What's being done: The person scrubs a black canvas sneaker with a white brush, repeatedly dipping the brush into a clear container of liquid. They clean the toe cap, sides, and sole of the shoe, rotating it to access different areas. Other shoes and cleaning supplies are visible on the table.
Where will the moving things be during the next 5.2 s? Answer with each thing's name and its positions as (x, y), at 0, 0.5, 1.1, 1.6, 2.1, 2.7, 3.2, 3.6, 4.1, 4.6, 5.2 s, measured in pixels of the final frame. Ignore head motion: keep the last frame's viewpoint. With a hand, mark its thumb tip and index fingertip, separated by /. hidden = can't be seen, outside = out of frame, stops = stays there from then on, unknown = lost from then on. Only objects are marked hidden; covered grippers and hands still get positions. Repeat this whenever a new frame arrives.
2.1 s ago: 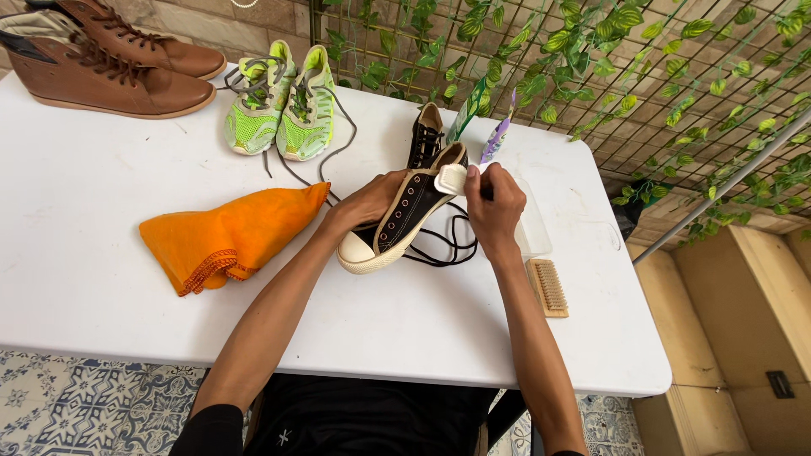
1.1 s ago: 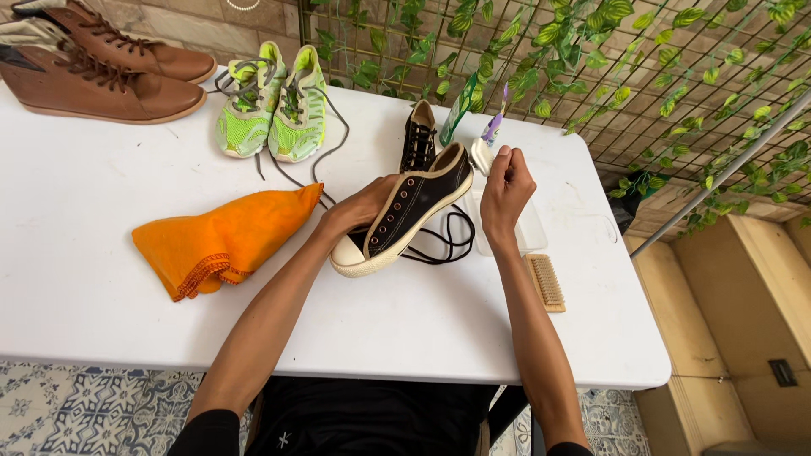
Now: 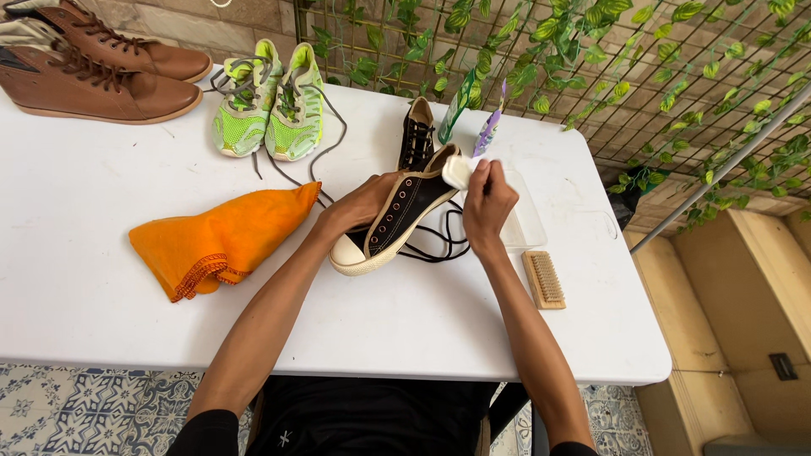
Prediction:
white brush with dark handle: (459, 174) (479, 159) (441, 196) (417, 211) (414, 212) (487, 166) (484, 163) (495, 192) (494, 194) (518, 167) (485, 167)
left hand: (411, 193)/(425, 179) (415, 198)/(422, 176) (420, 206)/(429, 175) (418, 215)/(426, 178) (415, 217)/(424, 176) (410, 198)/(422, 179) (421, 197)/(425, 190) (419, 197)/(423, 193) (416, 204)/(427, 189) (417, 187)/(427, 191) (422, 181)/(432, 189)
right hand: (487, 162)/(480, 187) (509, 156)/(497, 178) (469, 185)/(468, 210) (439, 199)/(445, 217) (436, 199)/(441, 218) (514, 161)/(499, 184) (510, 153)/(493, 175) (504, 197)/(510, 194) (502, 199)/(509, 196) (528, 157)/(516, 175) (501, 159)/(496, 175)

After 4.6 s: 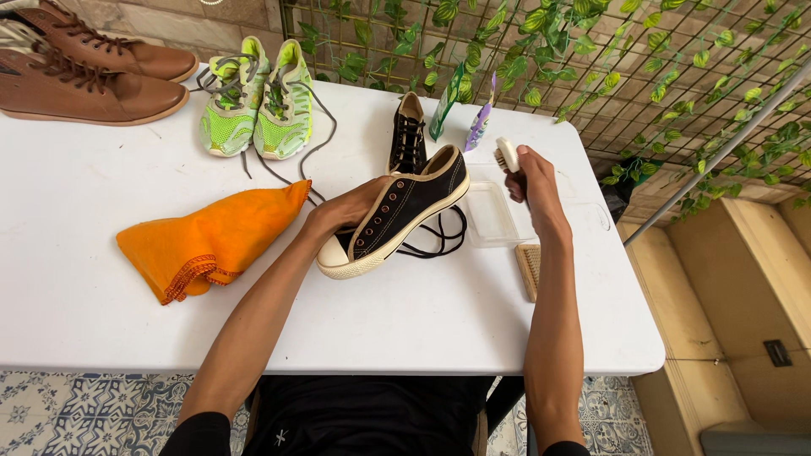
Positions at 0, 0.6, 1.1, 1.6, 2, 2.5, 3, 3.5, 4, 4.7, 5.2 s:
unlaced black canvas sneaker: (398, 213) (396, 210) (402, 215) (397, 210) (397, 212) (399, 212) (394, 208) (391, 192) (382, 188) (390, 193) (393, 197)
white brush with dark handle: (508, 157) (475, 158) (480, 158) (475, 164) (465, 170) (474, 158) (458, 168) (390, 218) (383, 212) (375, 233) (378, 224)
left hand: (408, 181)/(418, 185) (413, 175)/(424, 182) (417, 180)/(427, 187) (412, 179)/(423, 185) (410, 180)/(423, 187) (413, 184)/(423, 189) (406, 181)/(415, 180) (402, 174)/(411, 171) (395, 174)/(401, 166) (403, 187)/(413, 167) (400, 197)/(406, 174)
right hand: (519, 146)/(507, 166) (491, 150)/(486, 166) (495, 152)/(493, 167) (488, 156)/(489, 170) (476, 163)/(482, 176) (487, 153)/(486, 166) (470, 161)/(475, 175) (393, 216)/(411, 219) (390, 213)/(407, 223) (377, 231)/(394, 232) (385, 223)/(398, 226)

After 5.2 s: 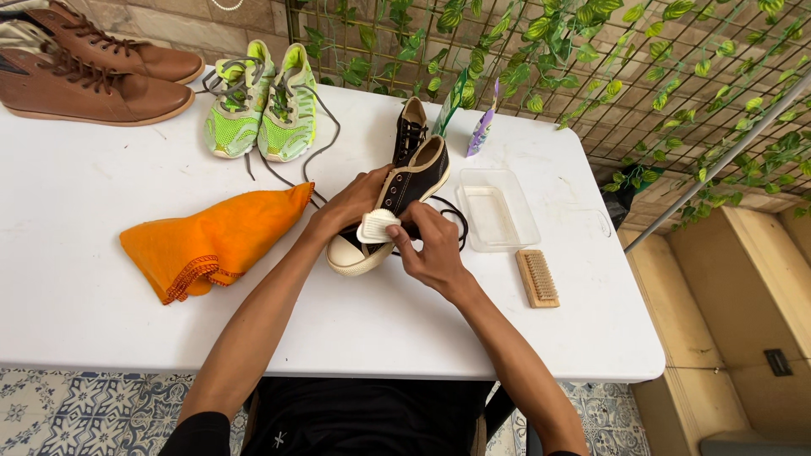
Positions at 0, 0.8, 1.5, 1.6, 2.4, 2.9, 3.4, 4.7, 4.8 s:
unlaced black canvas sneaker: (395, 200) (417, 225) (445, 215) (442, 214) (444, 213) (410, 184) (419, 191) stops
white brush with dark handle: (380, 227) (460, 205) (520, 197) (518, 191) (517, 183) (496, 182) (480, 195) (516, 186) (520, 186)
left hand: (402, 200)/(408, 178) (441, 194)/(429, 171) (418, 206)/(417, 211) (412, 196)/(412, 208) (417, 203)/(421, 208) (380, 167)/(386, 173) (390, 172)/(395, 177) stops
right hand: (387, 226)/(400, 228) (501, 181)/(447, 202) (553, 187)/(494, 196) (548, 182)/(485, 198) (542, 170)/(488, 187) (510, 177)/(515, 181) (488, 204)/(490, 192) (532, 200)/(527, 185) (538, 197)/(534, 184)

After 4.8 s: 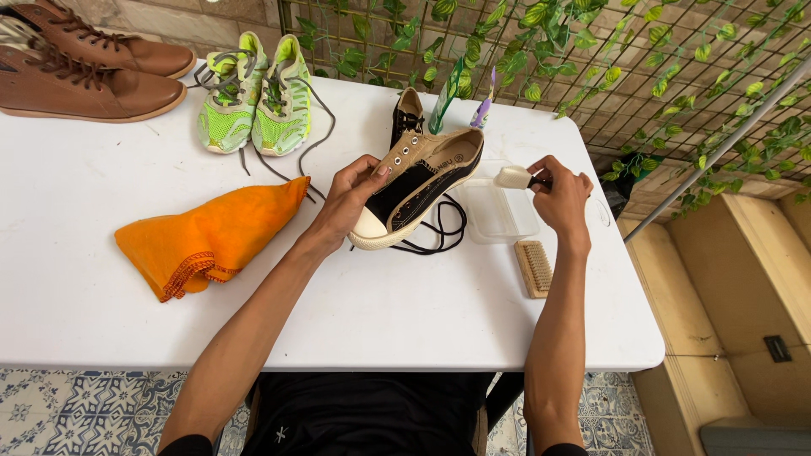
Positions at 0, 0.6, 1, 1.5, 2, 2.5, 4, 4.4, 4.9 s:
unlaced black canvas sneaker: (414, 187) (419, 197) (425, 215) (421, 221) (421, 228) (421, 220) (415, 222) (415, 223) (415, 213)
white brush with dark handle: (517, 179) (531, 169) (465, 193) (440, 200) (409, 217) (427, 199) (403, 213) (401, 215) (438, 181)
left hand: (388, 167)/(391, 176) (393, 173)/(399, 178) (408, 190)/(420, 178) (407, 191)/(424, 192) (410, 193)/(421, 211) (403, 178)/(404, 211) (400, 189)/(413, 194) (400, 189)/(416, 194) (395, 188)/(408, 191)
right hand: (535, 189)/(531, 176) (549, 178)/(546, 166) (484, 191)/(478, 184) (457, 188)/(455, 189) (424, 204)/(421, 208) (447, 187)/(445, 190) (421, 197)/(419, 204) (416, 198)/(414, 204) (461, 172)/(455, 175)

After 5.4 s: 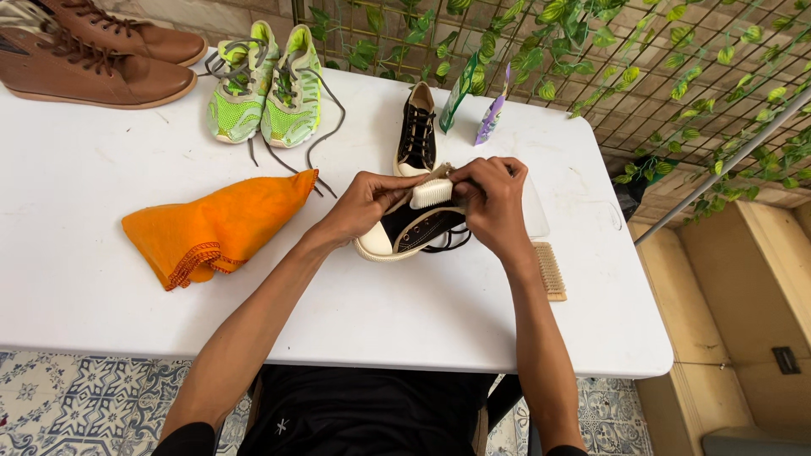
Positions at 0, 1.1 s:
white brush with dark handle: (435, 193) (449, 180)
right hand: (454, 181)/(451, 185) (473, 168)/(465, 173)

